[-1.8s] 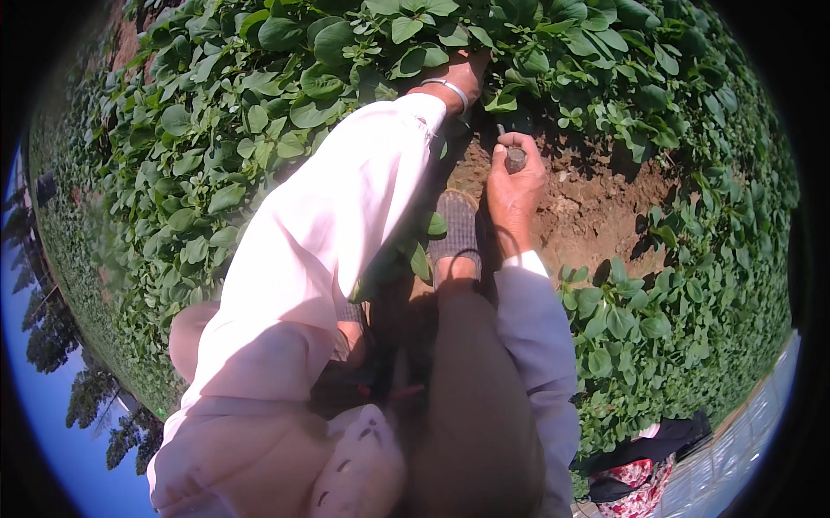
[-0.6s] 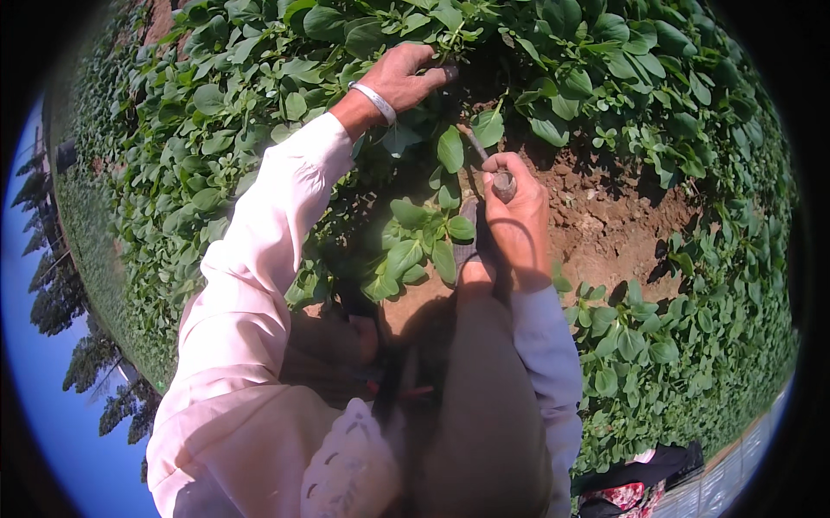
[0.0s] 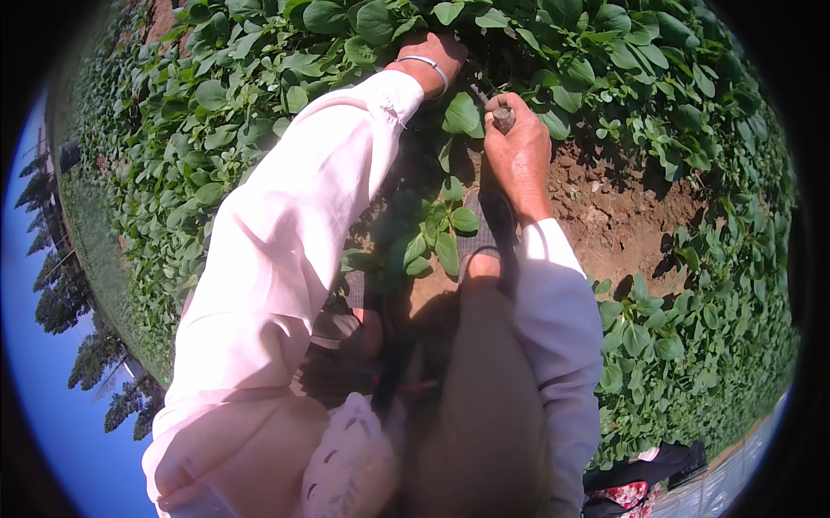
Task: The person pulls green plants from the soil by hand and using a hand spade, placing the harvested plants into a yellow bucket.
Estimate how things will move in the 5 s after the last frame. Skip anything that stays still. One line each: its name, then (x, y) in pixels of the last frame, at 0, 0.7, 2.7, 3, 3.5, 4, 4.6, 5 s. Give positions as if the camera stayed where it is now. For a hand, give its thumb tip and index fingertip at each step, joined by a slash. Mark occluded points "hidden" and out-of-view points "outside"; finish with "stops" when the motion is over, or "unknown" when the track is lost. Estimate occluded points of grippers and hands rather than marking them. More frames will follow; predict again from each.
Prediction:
metal hand spade: (486, 101) (501, 148) (473, 135) (481, 138) (459, 142) (463, 125) (494, 133) (483, 153)
bunch of small-leaved weeds: hidden hidden (393, 46) (457, 108) (390, 69) (372, 73) (346, 80) (360, 172)
left hand: (436, 63)/(442, 55) (454, 89)/(447, 77) (419, 24)/(439, 32) (435, 96)/(444, 79) (392, 66)/(393, 57) (408, 75)/(410, 70) (345, 91)/(344, 72) (316, 203)/(341, 171)
right hand: (488, 120)/(493, 111) (510, 184)/(513, 170) (483, 159)/(487, 147) (490, 179)/(495, 150) (471, 181)/(470, 153) (472, 156)/(473, 136) (508, 178)/(511, 170) (500, 182)/(504, 176)

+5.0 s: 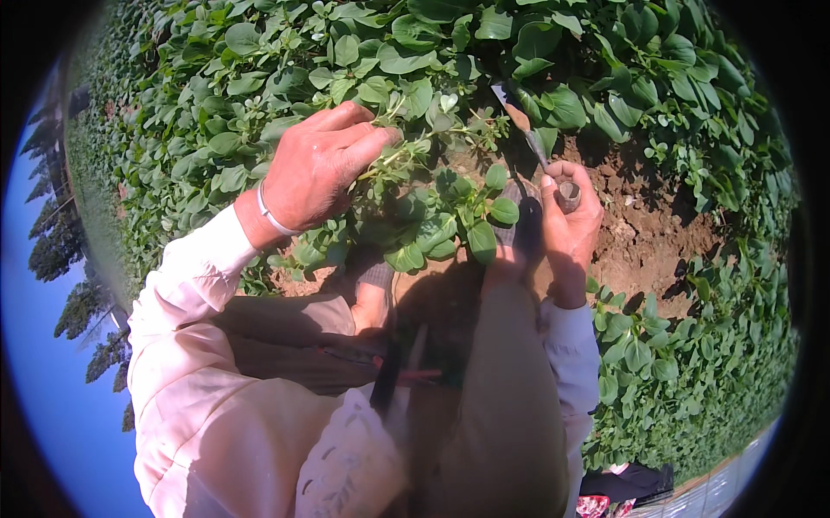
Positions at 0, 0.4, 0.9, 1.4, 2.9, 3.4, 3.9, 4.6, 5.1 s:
metal hand spade: (536, 146) (552, 145) (544, 147) (498, 142) (490, 127) (456, 123) (451, 112) (444, 144) (446, 136)
bunch of small-leaved weeds: (415, 140) (504, 148) (486, 149) (450, 134) (462, 184) (419, 119) (421, 111) (411, 137) (406, 158)
left hand: (356, 166)/(394, 135) (481, 149)/(496, 125) (475, 132)/(474, 125) (419, 93)/(434, 80) (425, 186)/(442, 172) (394, 106)/(397, 95) (389, 105)/(397, 92) (384, 139)/(388, 125) (377, 177)/(395, 144)
right hand: (548, 179)/(553, 174) (565, 179)/(570, 177) (554, 184)/(559, 181) (507, 191)/(512, 163) (500, 155)/(505, 149) (462, 164)/(476, 146) (468, 144)/(468, 129) (463, 187)/(459, 159) (464, 174)/(465, 156)

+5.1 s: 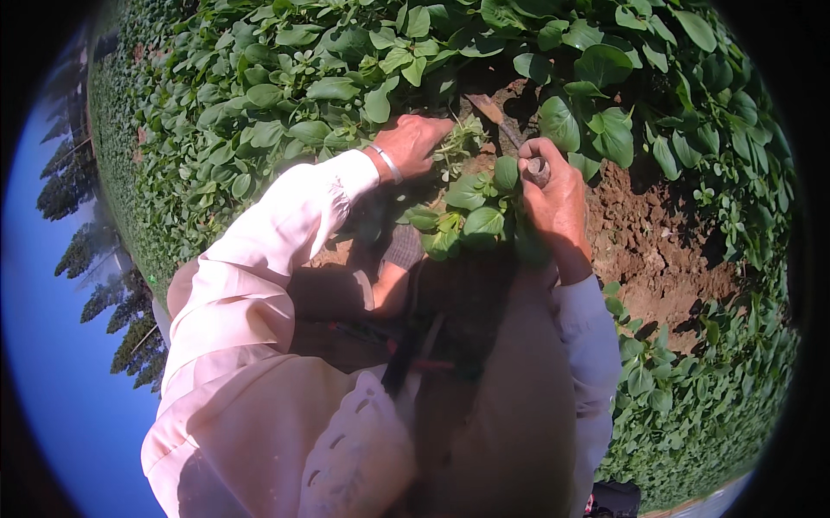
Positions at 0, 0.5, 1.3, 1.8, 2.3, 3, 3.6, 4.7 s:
metal hand spade: (511, 131) (466, 133) (479, 134) (459, 136) (456, 134) (455, 129) (459, 156) (473, 199)
bunch of small-leaved weeds: (458, 142) (436, 143) (422, 156) (414, 156) (409, 149) (413, 158) (415, 162) (431, 179)
left hand: (425, 156)/(449, 126) (411, 121)/(422, 105) (396, 152)/(413, 130) (387, 129)/(400, 107) (388, 117)/(399, 95) (394, 145)/(408, 130) (388, 145)/(394, 131) (402, 184)/(414, 164)
right hand: (522, 174)/(527, 155) (485, 174)/(481, 149) (496, 166)/(497, 152) (479, 177)/(470, 150) (469, 163)/(460, 134) (469, 152)/(466, 127) (481, 183)/(469, 156) (495, 234)/(484, 209)

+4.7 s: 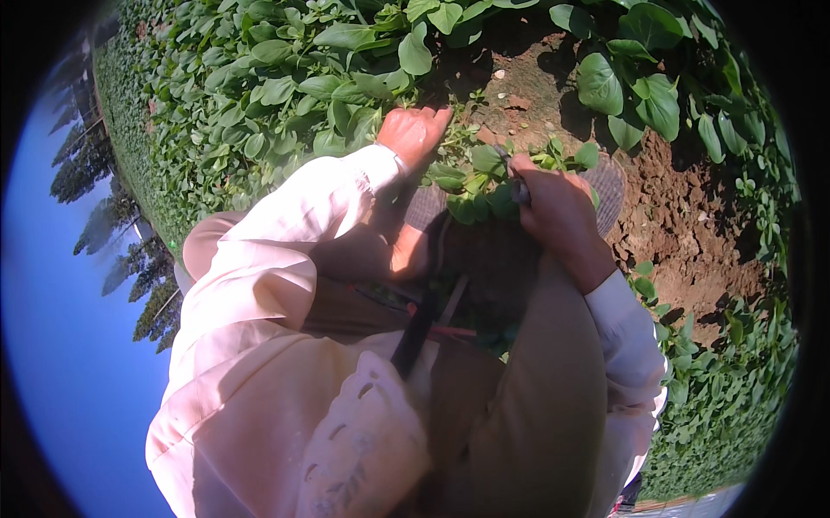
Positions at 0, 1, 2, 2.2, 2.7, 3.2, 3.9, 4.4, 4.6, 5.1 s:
metal hand spade: (503, 157) (481, 129) (472, 148) (464, 142) (457, 142) (507, 198) (585, 201) (564, 201) (591, 199) (613, 132)
bunch of small-leaved weeds: (456, 135) (441, 130) (427, 142) (434, 139) (438, 155) (443, 179) (509, 151) (516, 163) (428, 151) (186, 148)
left hand: (426, 140)/(438, 118) (416, 117)/(418, 102) (397, 152)/(400, 131) (410, 139)/(412, 117) (407, 175)/(427, 154) (410, 189)/(428, 174) (507, 168)/(519, 157) (493, 165)/(503, 148) (395, 145)/(420, 113) (220, 197)/(200, 168)
right hand: (526, 196)/(515, 169) (503, 163)/(491, 139) (495, 181)/(484, 159) (484, 175)/(473, 154) (475, 154)/(462, 133) (536, 227)/(525, 208) (600, 249)/(602, 235) (567, 224)/(569, 205) (600, 237)/(603, 224) (660, 177)/(664, 182)

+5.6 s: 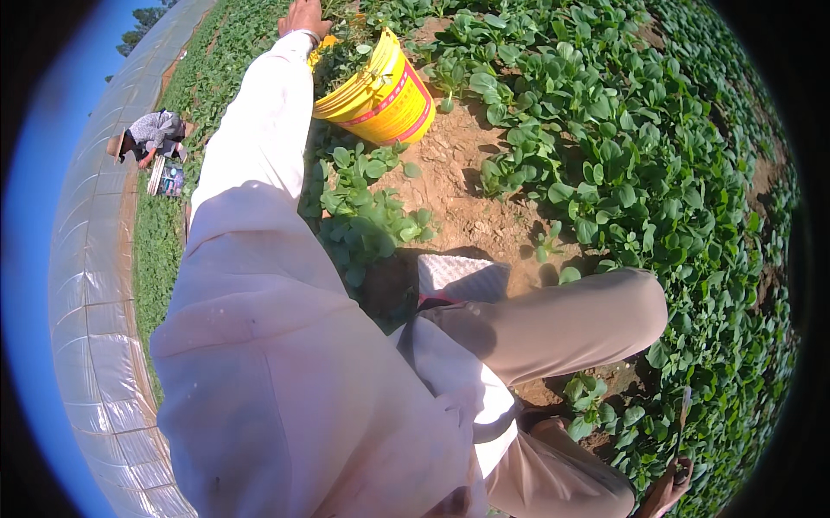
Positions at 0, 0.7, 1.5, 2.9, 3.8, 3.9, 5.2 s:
metal hand spade: (681, 434) (661, 463) (634, 481) (656, 420) (645, 404) stops
left hand: (332, 52)/(321, 30) (585, 191)/(594, 190) (585, 354)/(584, 349) (644, 332)/(649, 335) (656, 393)/(664, 398) (657, 381)/(664, 384) (638, 329)/(638, 328)
right hand: (671, 461)/(676, 458) (651, 486)/(653, 485) (619, 508)/(620, 509) (649, 428)/(650, 427) (630, 418)/(641, 411) (630, 417)/(642, 411) (638, 412)/(642, 411)

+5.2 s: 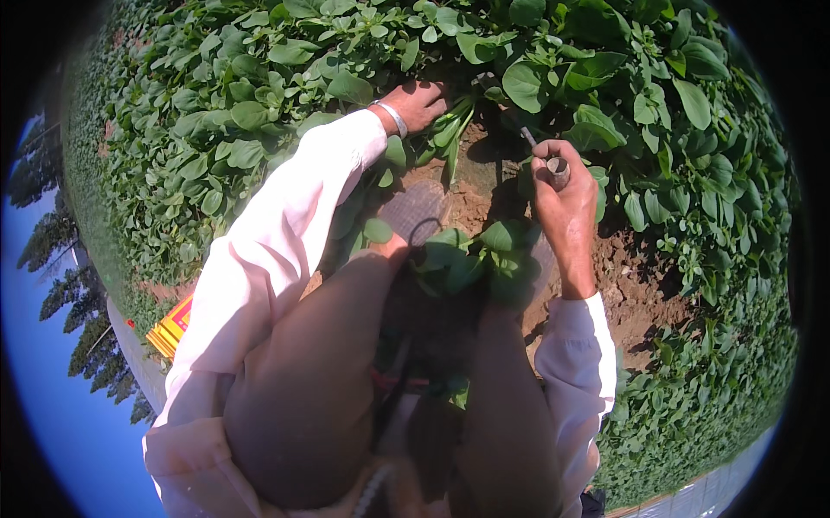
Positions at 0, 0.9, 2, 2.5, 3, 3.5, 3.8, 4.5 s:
metal hand spade: (528, 136) (505, 127) (486, 119) (499, 115) (589, 116) (507, 99) (491, 72) (539, 140)
weed sprig with muddy root: hidden (455, 77) (363, 101) hidden hidden hidden hidden hidden
broad-leaved green plant: (525, 88) (525, 88) (525, 88) (525, 88) (518, 53) (431, 114) stops
left hand: (432, 107)/(436, 102) (432, 82)/(427, 74) (331, 78)/(355, 76) (431, 83)/(426, 75) (482, 83)/(495, 69) (439, 39)/(443, 21) (445, 36)/(438, 31) (466, 47)/(471, 41)
right hand: (538, 169)/(541, 159) (517, 161)/(514, 137) (503, 149)/(506, 141) (515, 152)/(514, 131) (571, 109)/(572, 109) (518, 131)/(520, 114) (493, 86)/(495, 74) (531, 136)/(536, 128)

